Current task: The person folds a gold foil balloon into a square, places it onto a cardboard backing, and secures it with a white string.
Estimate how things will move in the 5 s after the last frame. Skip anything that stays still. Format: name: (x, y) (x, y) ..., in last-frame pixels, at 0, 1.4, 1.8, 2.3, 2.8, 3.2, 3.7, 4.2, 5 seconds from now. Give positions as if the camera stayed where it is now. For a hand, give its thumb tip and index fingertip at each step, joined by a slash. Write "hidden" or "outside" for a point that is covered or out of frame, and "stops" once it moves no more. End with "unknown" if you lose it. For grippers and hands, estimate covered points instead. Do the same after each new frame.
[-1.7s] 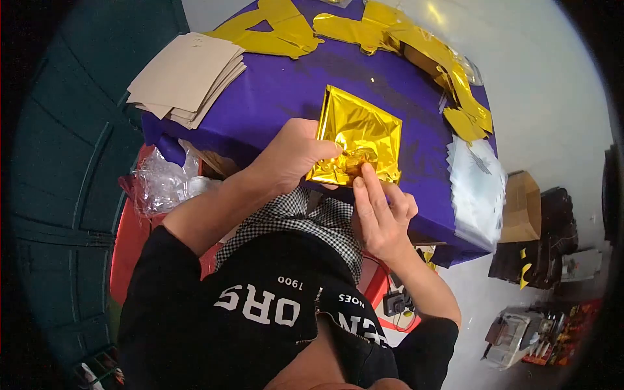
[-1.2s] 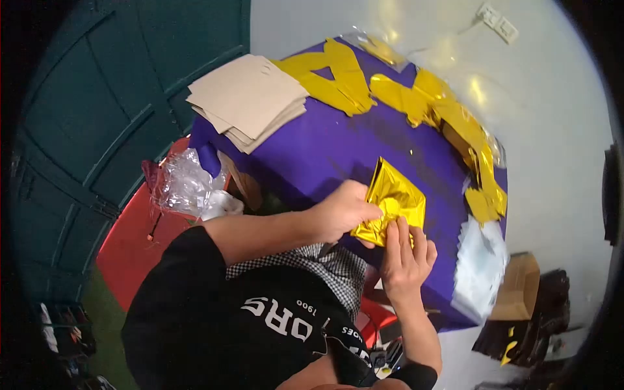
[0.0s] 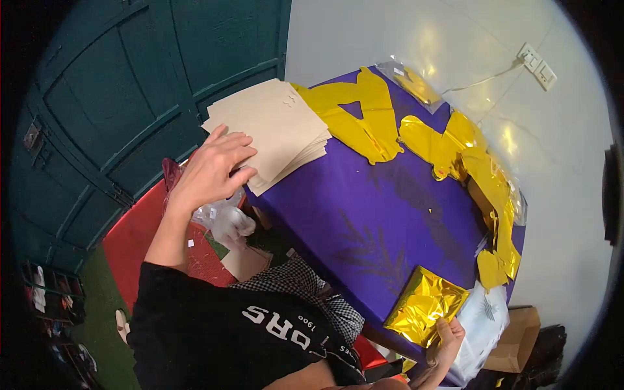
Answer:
folded gold foil balloon: (426, 306) (426, 307) (431, 307) (447, 309) (444, 312) (443, 314) (440, 317) stops
cardboard backing card: (265, 129) (261, 115) (396, 150) (402, 247) (391, 246) (401, 247) (430, 260) (415, 261) (419, 265)
left hand: (253, 176)/(248, 150) (261, 146)/(255, 149) (368, 181)/(364, 179) (388, 299)/(393, 290) (423, 228)/(425, 224) (433, 225)/(436, 225) (453, 232)/(445, 228) (442, 234)/(429, 226) (431, 244)/(427, 240)
right hand: (439, 320)/(437, 313) (439, 321)/(438, 314) (443, 321)/(442, 316) (455, 326)/(454, 312) (454, 328)/(454, 313) (454, 328)/(451, 316) stops

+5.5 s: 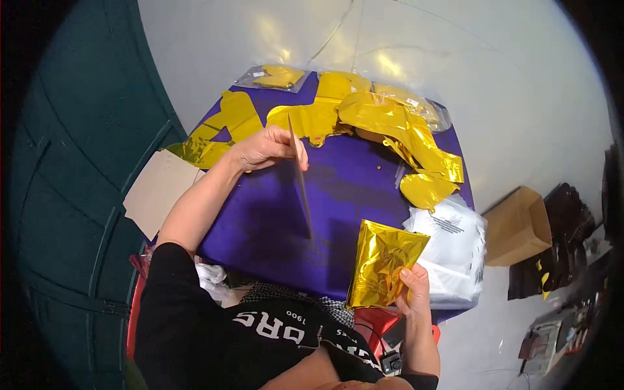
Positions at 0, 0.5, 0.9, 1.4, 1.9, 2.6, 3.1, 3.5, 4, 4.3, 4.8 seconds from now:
folded gold foil balloon: (386, 263) (384, 262) (387, 260) (380, 265) (377, 269) (373, 268) stops
cardboard backing card: (300, 180) (284, 194) (301, 218) (308, 234) stops
unfolded gold foil balloon: (388, 119) (388, 119) (388, 119) (388, 119) (388, 119) (388, 119) (396, 116) (399, 117) (400, 114) (400, 114) (405, 119)
left hand: (295, 154)/(297, 160) (296, 163)/(290, 169) (306, 198)/(303, 190) (318, 207)/(313, 185) (347, 138)/(350, 127) (355, 137)/(353, 135) (368, 123)/(376, 123) (368, 110)/(375, 109) (365, 121)/(378, 118) (371, 125)/(375, 123) (372, 127)/(378, 123)

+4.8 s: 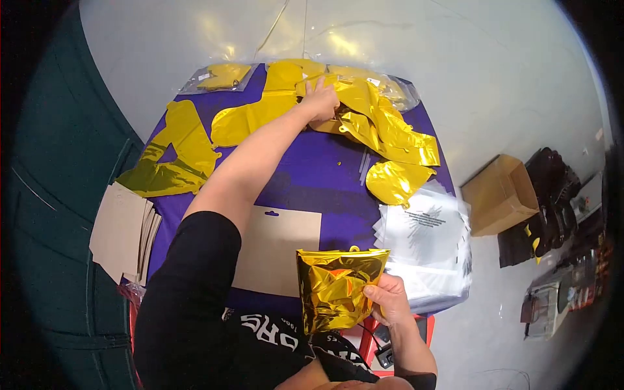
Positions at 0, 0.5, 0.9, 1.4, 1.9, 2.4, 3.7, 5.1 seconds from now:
folded gold foil balloon: (339, 289) (339, 288) (338, 288) (337, 288) (336, 289) (343, 282) (298, 261) (263, 256)
bunch of white ribbon coils: hidden (325, 96) (353, 176) stops
small white string coil: hidden hidden hidden hidden hidden (361, 165) (252, 263) hidden
left hand: (327, 116)/(334, 111) (324, 94)/(323, 92) (356, 121)/(347, 123) (345, 150)/(344, 151) (360, 191)/(353, 184) (356, 164)/(353, 167) (215, 275)/(216, 264) (264, 285)/(260, 222)
right hand: (366, 289)/(355, 277) (365, 290)/(354, 277) (366, 289)/(355, 278) (364, 289)/(353, 277) (365, 290)/(352, 277) (369, 287)/(358, 273) (322, 248)/(316, 243) (276, 268)/(279, 228)

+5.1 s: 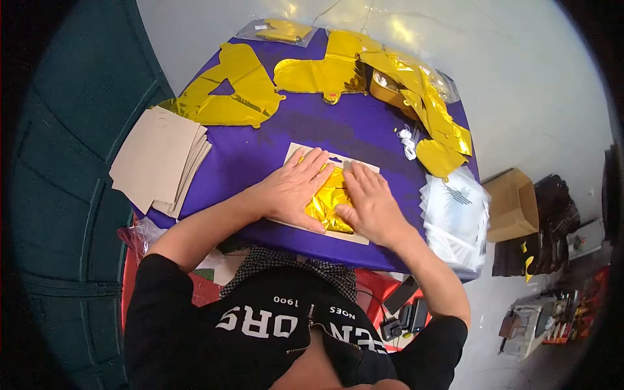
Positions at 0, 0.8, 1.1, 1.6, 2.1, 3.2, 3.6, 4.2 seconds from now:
folded gold foil balloon: (327, 197) (329, 198) (332, 206) (344, 243) (338, 245) (348, 234) (335, 207) hidden
cardboard backing card: (325, 194) (325, 194) (328, 201) (341, 235) (341, 235) (354, 220) (338, 199) (338, 203)
left hand: (319, 227)/(328, 164) (318, 226)/(329, 166) (322, 235)/(330, 173) (337, 275)/(345, 211) (326, 230)/(338, 201) (309, 241)/(302, 217) (306, 211)/(301, 189) (280, 212)/(282, 201)
right hand: (339, 209)/(350, 171) (366, 217)/(380, 186) (342, 287)/(335, 286) (351, 264)/(328, 261) (349, 262)/(328, 256) (354, 256)/(337, 243) (356, 262)/(359, 252) unknown

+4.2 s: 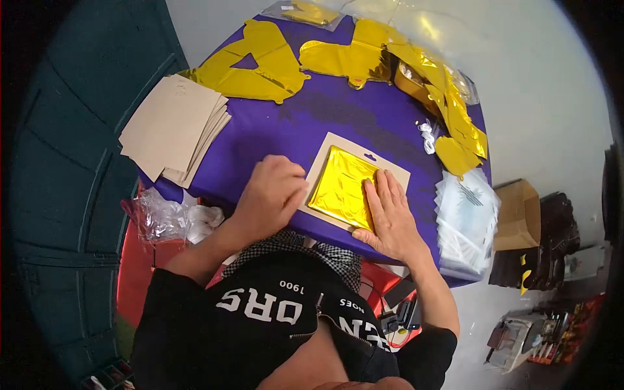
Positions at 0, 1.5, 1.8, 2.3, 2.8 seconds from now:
left hand: (300, 190)/(304, 178) (307, 208)/(305, 206) (305, 205)/(307, 197) (358, 216)/(364, 161) (353, 217)/(360, 164)

